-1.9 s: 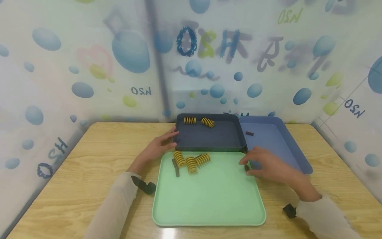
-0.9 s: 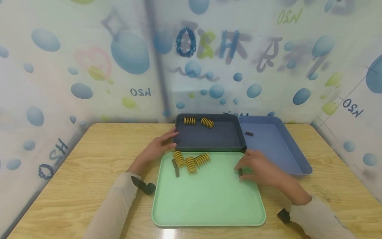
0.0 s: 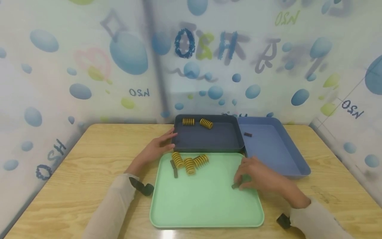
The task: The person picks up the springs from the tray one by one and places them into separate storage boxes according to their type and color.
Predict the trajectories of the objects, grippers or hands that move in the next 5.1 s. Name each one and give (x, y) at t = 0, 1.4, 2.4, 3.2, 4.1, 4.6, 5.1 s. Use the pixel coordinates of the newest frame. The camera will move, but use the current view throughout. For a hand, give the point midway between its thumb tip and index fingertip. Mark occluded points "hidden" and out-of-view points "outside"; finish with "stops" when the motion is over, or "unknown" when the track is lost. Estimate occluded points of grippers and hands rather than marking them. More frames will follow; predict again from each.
small dark brown spring: (235, 186) (223, 195) (231, 174) (251, 148) (258, 145) (258, 148) (258, 149)
right hand: (234, 187) (221, 195) (230, 174) (250, 149) (256, 146) (256, 149) (257, 150)

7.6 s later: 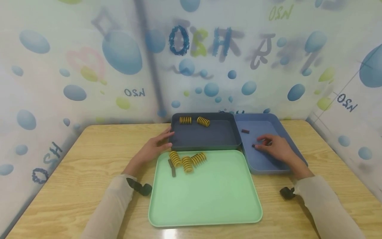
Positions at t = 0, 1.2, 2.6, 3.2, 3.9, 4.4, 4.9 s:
small dark brown spring: (255, 146) (255, 160) hidden hidden hidden hidden hidden
yellow coil spring: (199, 158) (199, 158) (199, 158) (200, 161) (202, 165) stops
right hand: (254, 144) (236, 136) (196, 160) (196, 162) (197, 166) stops

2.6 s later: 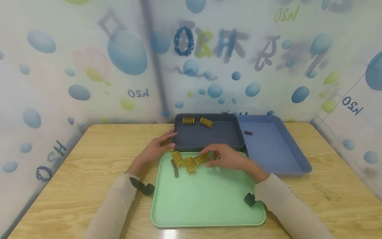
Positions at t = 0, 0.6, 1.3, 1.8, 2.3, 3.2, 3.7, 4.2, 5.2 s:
yellow coil spring: (201, 159) (203, 162) (204, 165) (205, 166) (205, 166) (205, 148) (204, 139) (202, 133) (202, 129)
right hand: (199, 161) (199, 163) (200, 167) (200, 167) (201, 167) (200, 149) (199, 140) (197, 134) (197, 129)

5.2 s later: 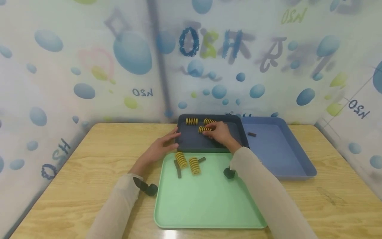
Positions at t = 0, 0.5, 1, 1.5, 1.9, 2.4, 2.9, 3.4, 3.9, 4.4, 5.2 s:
yellow coil spring: (205, 130) (206, 130) (207, 130) (197, 145) stops
right hand: (200, 130) (202, 129) (204, 126) (206, 123) (203, 129) (199, 142) (194, 158) (190, 164) (195, 162) (197, 163) (199, 167)

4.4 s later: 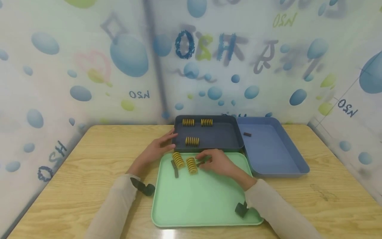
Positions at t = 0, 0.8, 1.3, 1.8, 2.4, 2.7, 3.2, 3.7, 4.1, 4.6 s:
small dark brown spring: (201, 163) (202, 164) (202, 165) (203, 165) (207, 158) (218, 145) (237, 127) (248, 123) (252, 122) (252, 123)
right hand: (194, 163) (196, 167) (196, 168) (197, 167) (203, 159) (212, 148) (232, 129) (243, 124) (248, 123) (247, 124)

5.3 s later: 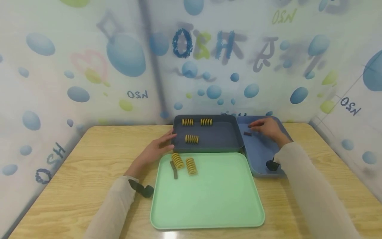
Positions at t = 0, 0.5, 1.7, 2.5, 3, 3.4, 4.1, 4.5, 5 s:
right hand: (248, 127) (247, 129) (250, 128) (250, 124) (246, 125) (227, 131) (194, 155) (190, 164) (188, 164)

